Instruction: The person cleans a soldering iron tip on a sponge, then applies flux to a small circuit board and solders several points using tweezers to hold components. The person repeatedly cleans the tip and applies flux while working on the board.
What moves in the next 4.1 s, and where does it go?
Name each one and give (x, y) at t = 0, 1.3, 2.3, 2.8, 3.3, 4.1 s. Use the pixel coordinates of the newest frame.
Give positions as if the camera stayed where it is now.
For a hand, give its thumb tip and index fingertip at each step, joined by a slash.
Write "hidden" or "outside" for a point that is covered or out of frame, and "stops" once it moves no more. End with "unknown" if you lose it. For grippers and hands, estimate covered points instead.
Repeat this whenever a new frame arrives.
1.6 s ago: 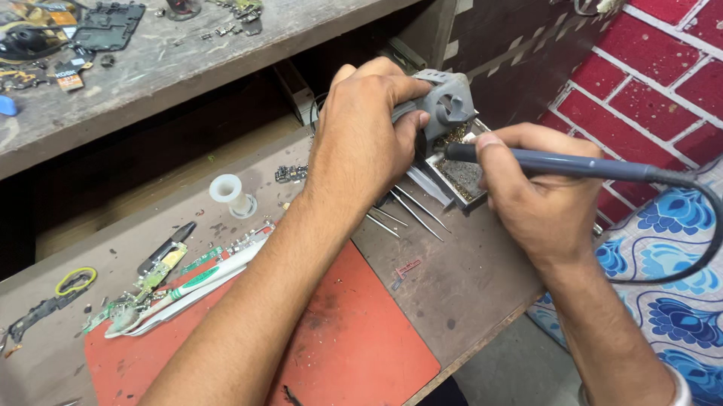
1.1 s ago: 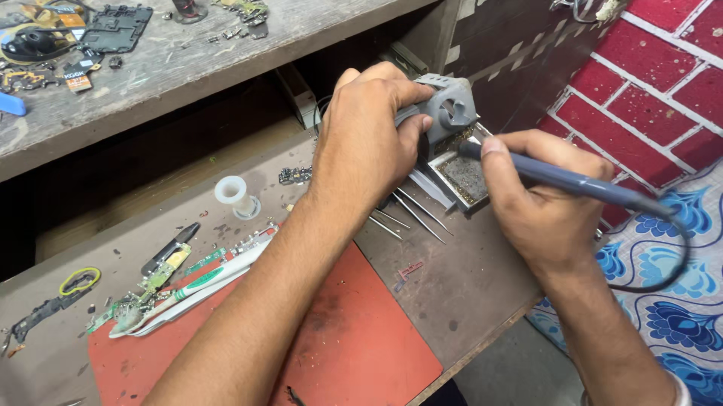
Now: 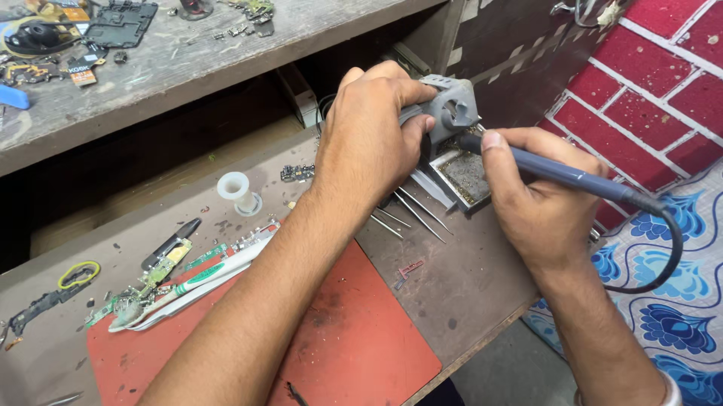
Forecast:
right hand: (494, 135)/(490, 139) (498, 134)/(496, 137) (500, 136)/(499, 143) (499, 136)/(490, 144) (491, 137)/(492, 142) (509, 136)/(504, 149)

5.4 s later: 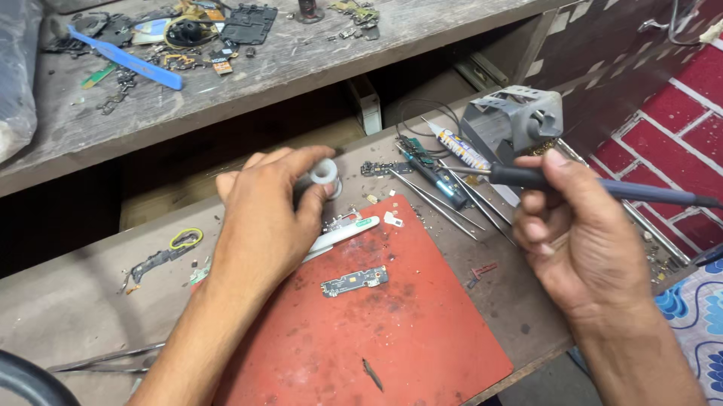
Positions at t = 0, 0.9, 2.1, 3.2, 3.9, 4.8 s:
blue soldering iron: (587, 186) (564, 190) (562, 192) stops
white plastic solder spool: (327, 178) (410, 187) stops
left hand: (324, 187)/(330, 155) (397, 207)/(407, 181) (394, 207)/(398, 170) stops
right hand: (557, 162)/(531, 166) (525, 190)/(513, 183) (524, 195)/(508, 191) (525, 197)/(506, 191) stops

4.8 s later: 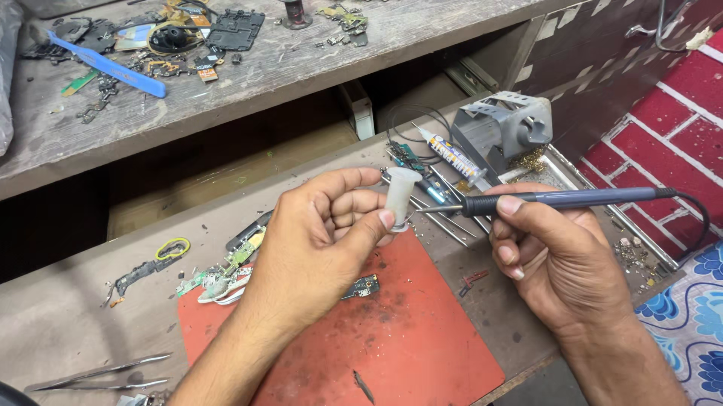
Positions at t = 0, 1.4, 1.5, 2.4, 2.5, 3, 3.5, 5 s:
blue soldering iron: (549, 201) (546, 201) (546, 201) (546, 201) (547, 202) (571, 198) (713, 189) (629, 197)
white plastic solder spool: (399, 198) (401, 200) (403, 199) (366, 178) (329, 165) (318, 186) stops
left hand: (382, 214)/(384, 178) (382, 216)/(382, 177) (383, 216)/(383, 178) (354, 196)/(355, 143) (319, 189)/(326, 121) (309, 204)/(317, 143) (369, 214)/(403, 123) (465, 166)/(515, 104)
right hand: (511, 204)/(492, 199) (509, 205)/(489, 199) (509, 207)/(491, 198) (509, 206)/(492, 196) (510, 207)/(488, 198) (532, 198)/(514, 186) (664, 177)/(653, 165) (564, 169)/(573, 149)

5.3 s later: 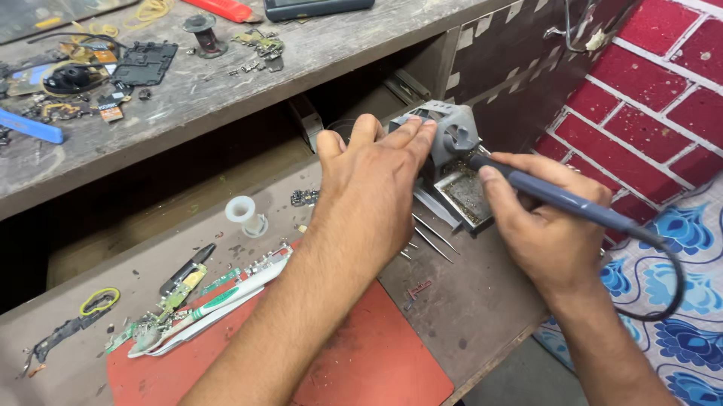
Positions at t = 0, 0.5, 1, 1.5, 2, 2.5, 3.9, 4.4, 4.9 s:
blue soldering iron: (550, 194) (594, 195) (530, 206) (459, 221) (493, 208) (549, 211) (446, 239) (437, 258) (435, 265)
flux syringe with blue label: (435, 206) (435, 206) (435, 206) (435, 206) (435, 206) (435, 206) (200, 266) (217, 275) (225, 276)
left hand: (387, 191)/(425, 121) (387, 184)/(431, 118) (216, 226)/(246, 167) (222, 249)/(220, 195) (204, 292)/(215, 261) (395, 181)/(408, 183) (226, 290)/(121, 177) (243, 291)/(150, 195) (248, 296)/(162, 203)
right hand: (491, 174)/(495, 156) (541, 179)/(532, 176) (509, 188)/(501, 206) (424, 210)/(400, 210) (474, 188)/(444, 185) (547, 181)/(513, 171) (400, 241)/(378, 243) (375, 270)/(366, 273) (372, 276)/(362, 276)

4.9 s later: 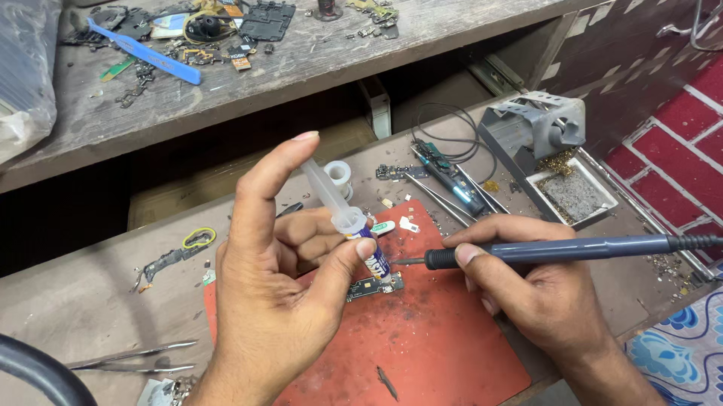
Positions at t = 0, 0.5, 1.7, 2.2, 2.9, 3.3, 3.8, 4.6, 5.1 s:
blue soldering iron: (537, 251) (534, 253) (534, 255) (534, 256) (535, 256) (536, 257) (566, 254) (691, 250) (641, 251)
flux syringe with blue label: (350, 222) (355, 222) (337, 222) (340, 223) (336, 219) (330, 208) (339, 199) (512, 184) (491, 215)
small narrow black circuit board: (371, 286) (371, 286) (371, 286) (371, 286) (368, 282) (369, 268) (400, 267) stops
left hand: (359, 247)/(305, 144) (362, 248)/(314, 144) (347, 245)/(288, 142) (347, 248)/(292, 146) (343, 241)/(282, 141) (341, 233)/(267, 131) (350, 213)/(278, 107) (437, 174)/(478, 154) (399, 203)/(426, 178)
right hand: (465, 252)/(452, 251) (462, 255)/(449, 253) (462, 258)/(450, 251) (463, 259)/(449, 253) (462, 259)/(449, 251) (465, 261)/(451, 254) (489, 239)/(470, 232) (694, 221)/(663, 197) (607, 209)/(570, 174)

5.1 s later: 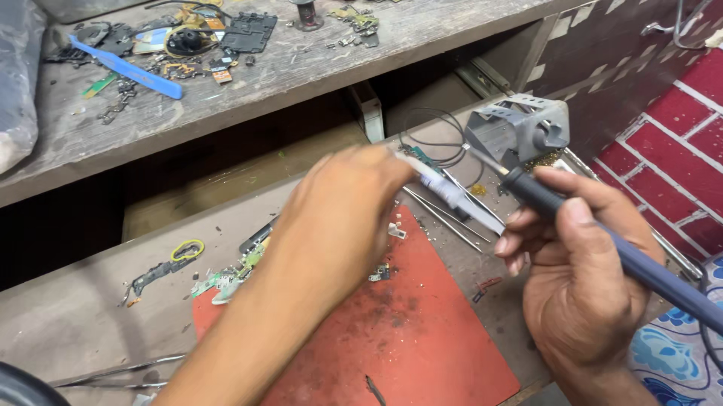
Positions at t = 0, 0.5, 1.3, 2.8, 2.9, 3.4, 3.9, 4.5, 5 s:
blue soldering iron: (616, 250) (595, 244) (668, 245) (659, 226) (668, 237) (673, 242) (661, 241) (548, 261) (541, 278)
small narrow black circuit board: (378, 273) (372, 266) (360, 262) stops
pointed metal tweezers: (477, 202) (477, 202) (477, 202) (477, 202) (477, 202) (503, 197) (402, 244) (315, 219) (325, 235)
left hand: (379, 209)/(404, 184) (361, 273)/(356, 263) (456, 229)/(483, 210) (417, 201)/(448, 188) (456, 183)/(483, 186) (465, 161)/(475, 170) (401, 270)/(402, 249) (352, 249)/(343, 235) (359, 257)/(347, 248)
right hand: (581, 209)/(546, 175) (560, 210)/(525, 184) (665, 208)/(622, 179) (668, 202)/(630, 181) (668, 201)/(627, 181) (675, 204)/(635, 182) (661, 207)/(622, 184) (456, 243)/(450, 214) (443, 279)/(442, 259)

